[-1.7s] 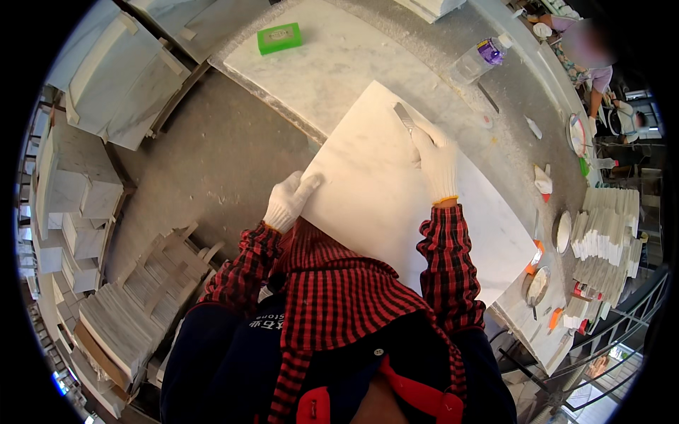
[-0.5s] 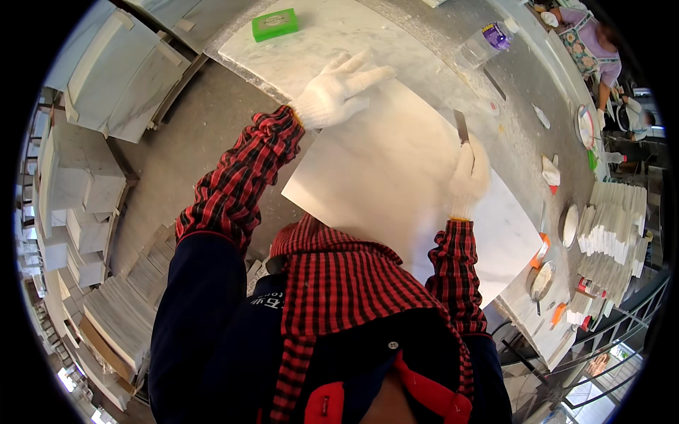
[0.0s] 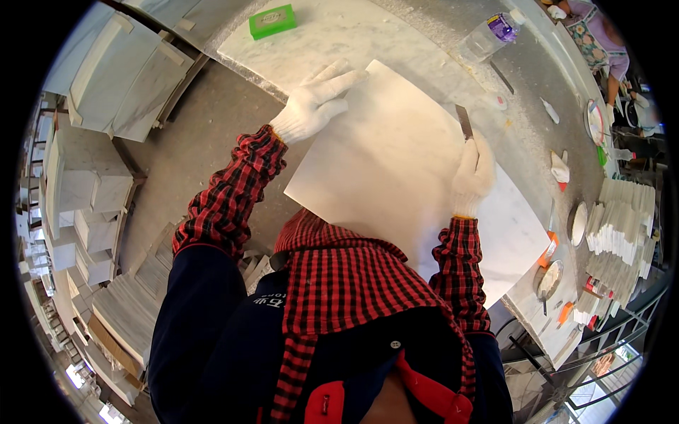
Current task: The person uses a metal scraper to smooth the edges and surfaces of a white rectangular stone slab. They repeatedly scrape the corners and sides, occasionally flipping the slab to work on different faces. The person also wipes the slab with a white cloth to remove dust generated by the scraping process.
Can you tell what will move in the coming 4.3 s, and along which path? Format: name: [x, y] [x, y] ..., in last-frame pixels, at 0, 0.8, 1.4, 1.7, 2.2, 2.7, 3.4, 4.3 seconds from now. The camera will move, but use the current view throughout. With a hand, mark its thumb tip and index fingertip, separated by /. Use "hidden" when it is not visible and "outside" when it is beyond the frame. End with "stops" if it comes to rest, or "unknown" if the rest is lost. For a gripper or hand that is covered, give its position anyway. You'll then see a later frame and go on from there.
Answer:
flat metal scraper blade: [465, 122] [462, 123] [431, 122] [410, 111] [374, 129] [412, 106] [389, 111] [414, 104]
left hand: [343, 104]/[364, 79] [366, 180]/[395, 165] [325, 137]/[316, 98] [332, 154]/[318, 118] stops
right hand: [472, 144]/[476, 134] [471, 145]/[472, 134] [441, 143]/[441, 134] [408, 128]/[415, 111] [381, 147]/[385, 124] [394, 123]/[403, 105] [386, 125]/[401, 107] [410, 115]/[422, 111]

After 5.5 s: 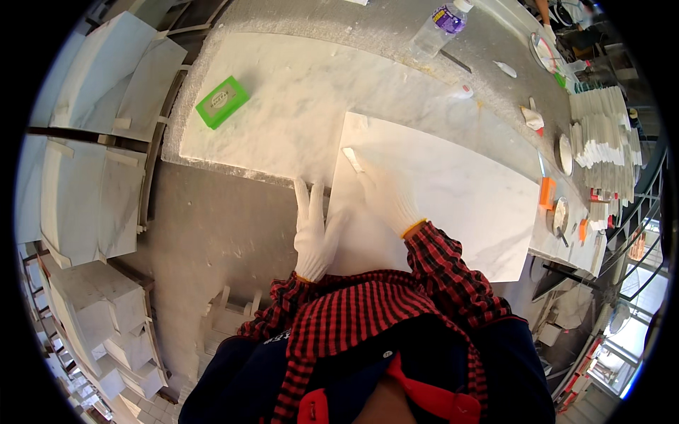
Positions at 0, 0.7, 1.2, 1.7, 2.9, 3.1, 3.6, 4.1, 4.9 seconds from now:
white rectangular stone slab: [426, 199] [427, 199] [427, 198] [429, 200] [424, 192] [418, 194] [407, 209] [410, 203] [425, 195]
flat metal scraper blade: [353, 160] [369, 126] [372, 126] [350, 140] [367, 85] [336, 107] [326, 128] [328, 115] [447, 101]
right hand: [365, 176]/[358, 149] [365, 145]/[365, 126] [375, 137]/[377, 118] [355, 146]/[357, 126] [393, 91]/[385, 93] [362, 103]/[353, 111] [355, 115]/[343, 117] [365, 112]/[352, 114] [460, 103]/[454, 111]

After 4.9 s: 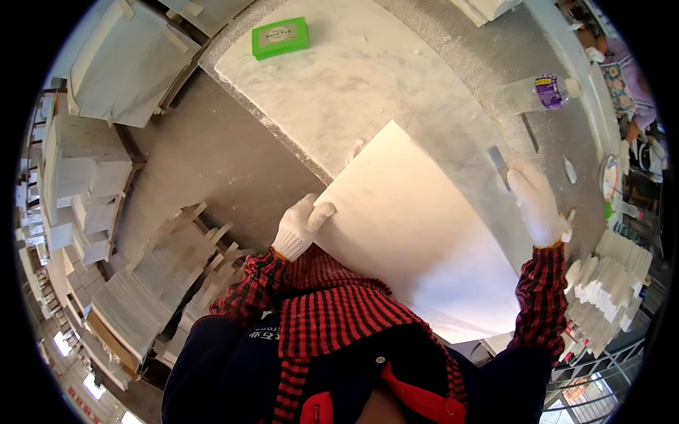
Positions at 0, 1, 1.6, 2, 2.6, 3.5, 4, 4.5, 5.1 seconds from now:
white rectangular stone slab: [422, 235] [477, 281] [426, 244] [431, 259] [428, 250] [478, 242] [480, 235] [468, 218] [514, 276]
flat metal scraper blade: [499, 164] hidden [501, 173] [479, 190] [483, 193] [527, 277] [508, 268] [504, 265] [541, 258]
left hand: [332, 203]/[318, 210] [324, 193]/[321, 188] [309, 192]/[304, 182] [307, 198]/[300, 188] [332, 237]/[348, 228] [426, 191]/[417, 164] [481, 172]/[446, 140] [529, 194]/[541, 134] [605, 219]/[610, 204]
right hand: [510, 175]/[499, 178] [367, 70]/[368, 66] [511, 187]/[511, 184] [488, 209]/[490, 204] [492, 214]/[494, 210] [516, 296]/[515, 288] [501, 285]/[499, 276] [499, 282]/[497, 273] [534, 272]/[526, 266]

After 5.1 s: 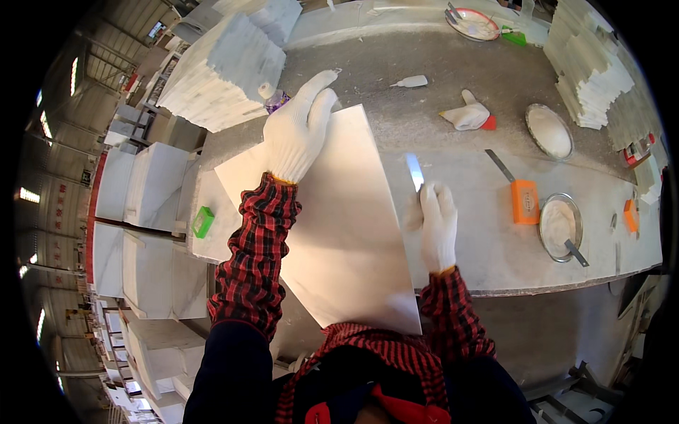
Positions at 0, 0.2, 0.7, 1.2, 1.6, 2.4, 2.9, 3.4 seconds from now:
flat metal scraper blade: [415, 172] [401, 158] [360, 120] [389, 141] [375, 132] [406, 190] [516, 208] [569, 224]
left hand: [324, 95]/[327, 81] [325, 94]/[329, 84] [326, 95]/[332, 87] [341, 96]/[340, 97] [345, 93]/[348, 97] [346, 100]/[353, 82] [340, 131]/[361, 84] [329, 121]/[349, 85]
right hand: [426, 188]/[417, 194] [409, 136]/[398, 146] [374, 122]/[369, 138] [409, 159]/[405, 147] [398, 158]/[388, 135] [432, 200]/[422, 178] [524, 230]/[526, 207] [570, 239]/[572, 226]

